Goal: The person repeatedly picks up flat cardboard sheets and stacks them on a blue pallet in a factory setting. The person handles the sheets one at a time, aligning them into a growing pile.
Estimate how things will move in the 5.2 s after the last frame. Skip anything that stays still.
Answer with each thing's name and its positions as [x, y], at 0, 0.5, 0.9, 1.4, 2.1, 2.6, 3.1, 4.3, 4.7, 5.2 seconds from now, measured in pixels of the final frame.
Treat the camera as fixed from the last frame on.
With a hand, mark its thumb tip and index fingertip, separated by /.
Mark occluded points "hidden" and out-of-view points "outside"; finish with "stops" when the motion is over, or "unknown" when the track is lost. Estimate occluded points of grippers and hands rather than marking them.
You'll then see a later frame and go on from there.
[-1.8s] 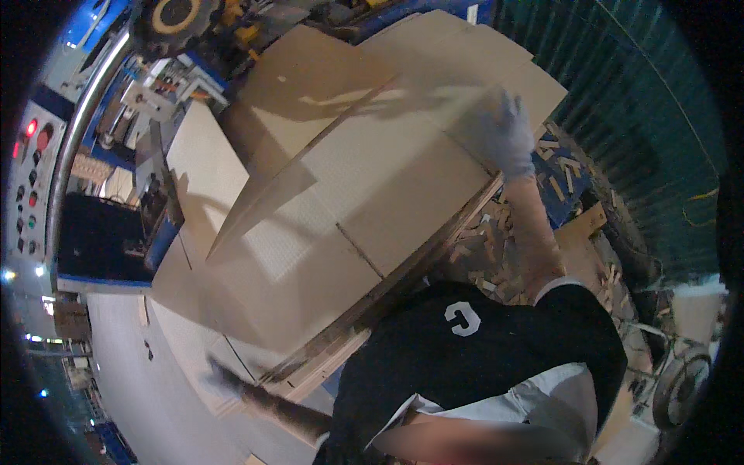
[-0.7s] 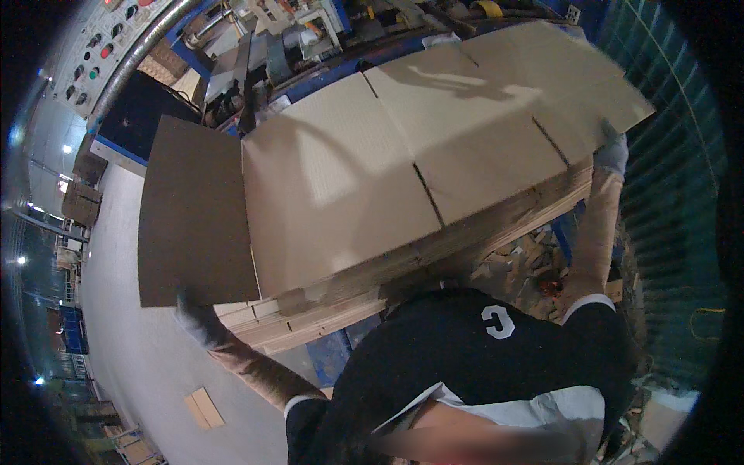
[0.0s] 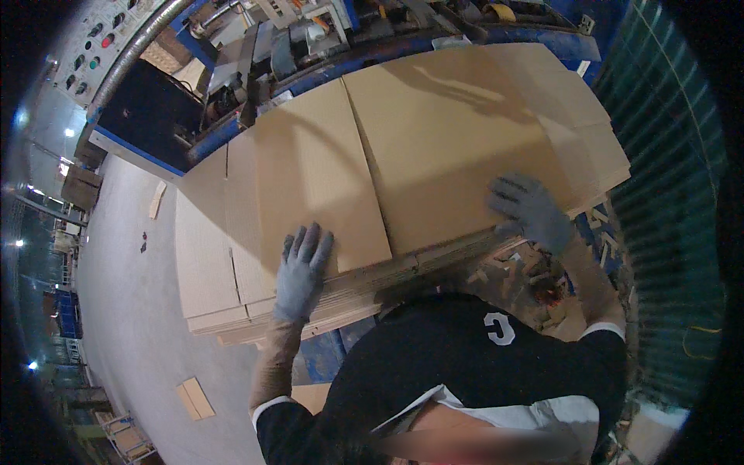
slotted brown cardboard sheet: [401, 163] [363, 82] [343, 38] hidden hidden hidden hidden hidden hidden hidden
slotted brown cardboard sheet: hidden [379, 168] [379, 168] [380, 170] [401, 183] [389, 144] [363, 81] hidden hidden hidden
slotted brown cardboard sheet: hidden hidden hidden hidden hidden hidden [393, 180] [383, 166] [379, 168] [402, 199]
left hand: [318, 263]/[327, 230] [307, 139]/[294, 114] [234, 244]/[210, 258] [176, 311]/[172, 300] [288, 296]/[277, 270] [307, 251]/[317, 221] [300, 148]/[290, 124] [204, 280]/[198, 289] [155, 305]/[152, 298] [206, 306]/[197, 294]
right hand: [500, 227]/[493, 198] [445, 114]/[444, 88] [554, 150]/[567, 136] [605, 157]/[612, 154] [504, 260]/[490, 248] [491, 212]/[487, 169] [445, 123]/[453, 87] [587, 164]/[592, 154] [603, 139]/[618, 141] [603, 201]/[608, 179]

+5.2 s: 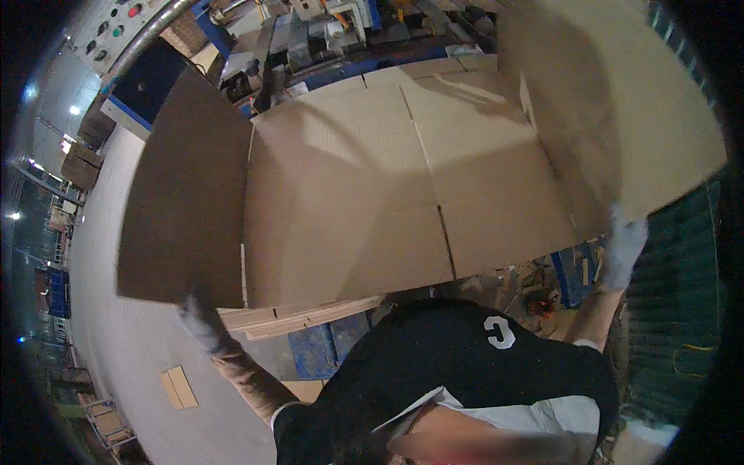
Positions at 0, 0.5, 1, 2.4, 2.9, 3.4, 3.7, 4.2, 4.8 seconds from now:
slotted brown cardboard sheet: [413, 186] [404, 155] [383, 80] hidden hidden hidden hidden hidden hidden
slotted brown cardboard sheet: hidden hidden [394, 169] [428, 177] [409, 159] [384, 93] [376, 65] [365, 20] hidden
slotted brown cardboard sheet: hidden hidden hidden hidden hidden [403, 167] [403, 167] [403, 167] [390, 158]
left hand: [199, 286]/[190, 273] [330, 248]/[340, 221] [324, 131]/[319, 104] [213, 293]/[207, 282] [325, 255]/[340, 226] [323, 159]/[319, 128] [305, 129]/[278, 104] [198, 282]/[193, 298] [152, 268]/[147, 260]
right hand: [608, 200]/[613, 179] [500, 231]/[493, 202] [451, 122]/[451, 96] [608, 204]/[618, 186] [504, 233]/[494, 207] [475, 141]/[472, 105] [463, 108]/[469, 82] [577, 183]/[594, 173] [611, 158]/[627, 163]

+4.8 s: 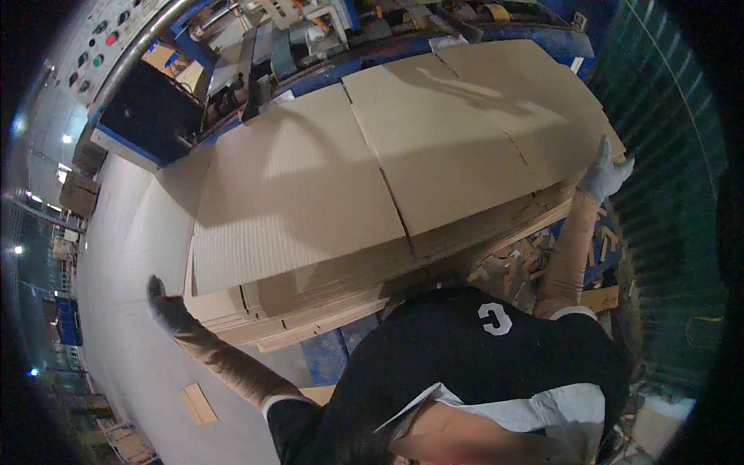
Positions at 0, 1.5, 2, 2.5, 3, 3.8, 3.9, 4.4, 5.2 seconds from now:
slotted brown cardboard sheet: [378, 157] [368, 73] [342, 22] hidden hidden hidden hidden hidden hidden
slotted brown cardboard sheet: hidden [382, 171] [382, 171] [378, 153] [419, 178] [387, 141] [388, 141] [392, 144] [363, 76]
thin cardboard scrap strip: hidden [490, 133] [490, 133] [490, 133] hidden hidden hidden [502, 232] hidden
left hand: [157, 288]/[152, 281] [304, 131]/[287, 109] [204, 288]/[198, 311] [135, 320]/[129, 306] [225, 316]/[211, 302] [318, 242]/[294, 209] [321, 243]/[292, 210] [320, 246]/[327, 217] [293, 140]/[281, 117]
right hand: [604, 135]/[620, 139] [437, 101]/[439, 77] [582, 166]/[593, 158] [587, 147]/[596, 139] [612, 191]/[618, 172] [453, 153]/[446, 123] [401, 119]/[396, 91] [520, 219]/[510, 199] [476, 100]/[475, 74]

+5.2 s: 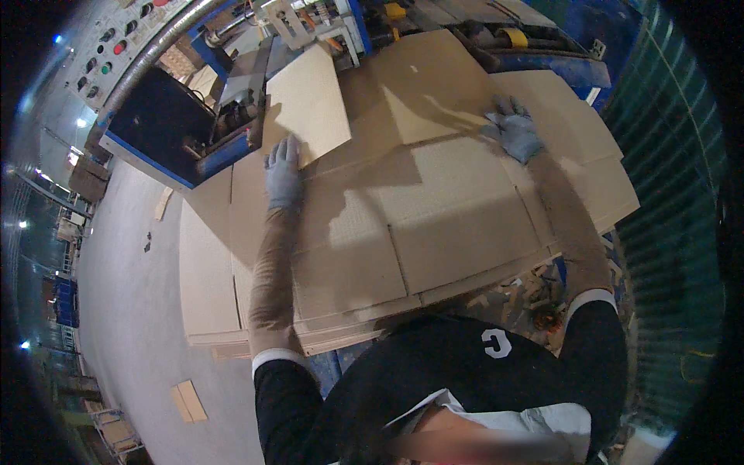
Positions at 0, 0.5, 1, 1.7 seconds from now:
slotted brown cardboard sheet: [374, 102] [360, 49] hidden hidden
slotted brown cardboard sheet: [389, 203] [389, 203] [383, 187] [405, 214]
left hand: [299, 164]/[288, 140] [206, 293]/[190, 305] [145, 312]/[139, 301] [314, 321]/[326, 295]
right hand: [486, 135]/[488, 108] [580, 214]/[600, 202] [623, 192]/[623, 184] [500, 300]/[488, 288]

